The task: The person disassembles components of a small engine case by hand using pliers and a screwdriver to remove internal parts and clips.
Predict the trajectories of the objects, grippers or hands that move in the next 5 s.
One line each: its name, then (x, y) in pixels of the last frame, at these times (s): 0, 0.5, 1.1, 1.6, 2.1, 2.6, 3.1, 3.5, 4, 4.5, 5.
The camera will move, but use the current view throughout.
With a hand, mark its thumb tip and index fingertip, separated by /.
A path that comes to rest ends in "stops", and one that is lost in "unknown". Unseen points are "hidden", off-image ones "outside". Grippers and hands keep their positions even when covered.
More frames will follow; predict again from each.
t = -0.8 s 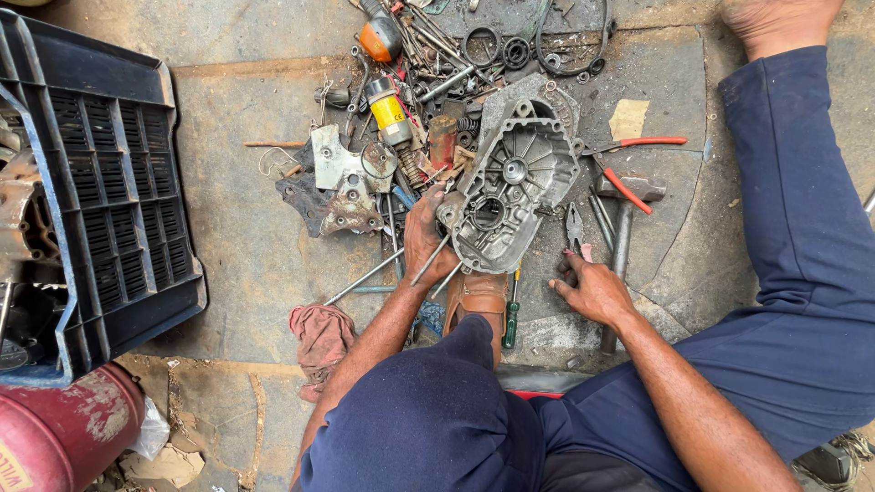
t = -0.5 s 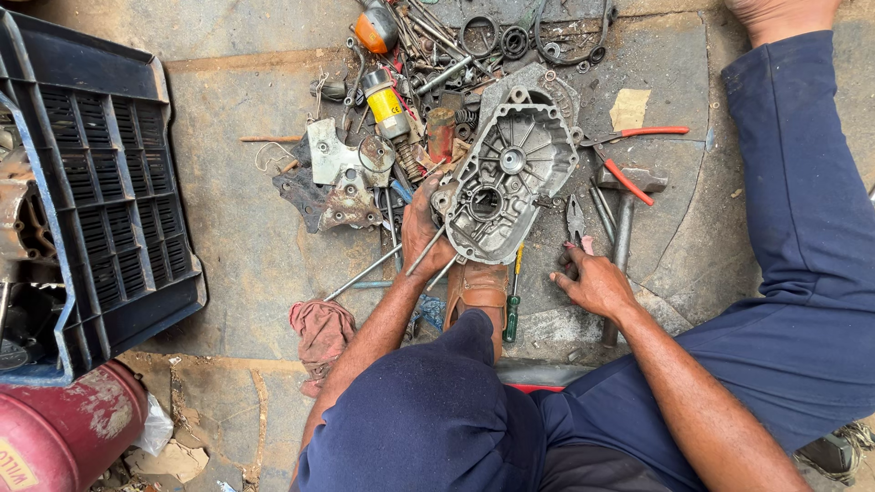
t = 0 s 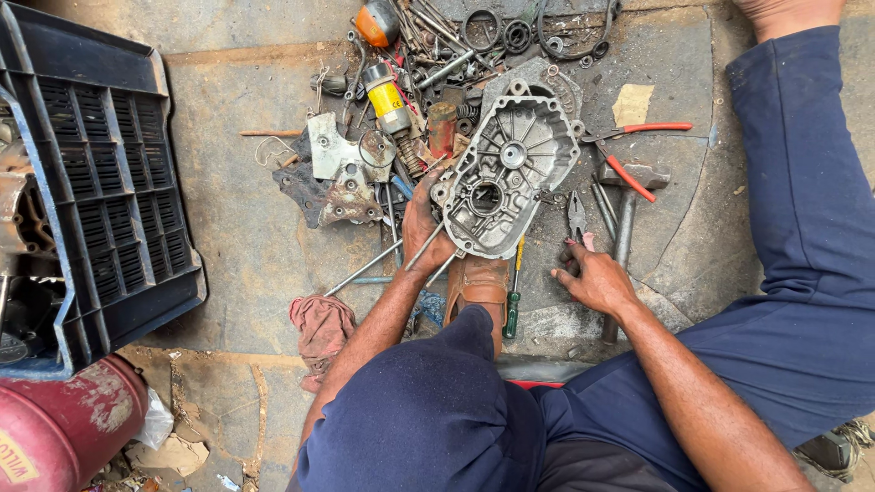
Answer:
silver engine case half with long studs: (506, 175) (500, 170) (502, 164) (511, 139) (538, 119) (562, 93) (516, 98) (511, 88) (514, 95) (516, 94) (516, 80)
left hand: (479, 218)/(434, 167) (490, 238)/(431, 171) (489, 239)/(428, 172) (506, 210)/(435, 131) (546, 174)/(478, 79) (578, 148)/(497, 58) (513, 169)/(551, 38) (498, 174)/(596, 87) (506, 190)/(459, 89) (541, 188)/(472, 103) (526, 169)/(480, 77)
right hand: (555, 274)/(566, 259) (554, 275)/(567, 259) (555, 275)/(566, 255) (554, 273)/(565, 246) (548, 272)/(560, 243) (547, 272)/(559, 241) (541, 272)/(554, 251) (542, 277)/(553, 256) (544, 275)/(556, 255) (556, 274)/(570, 261) (556, 275)/(571, 260)

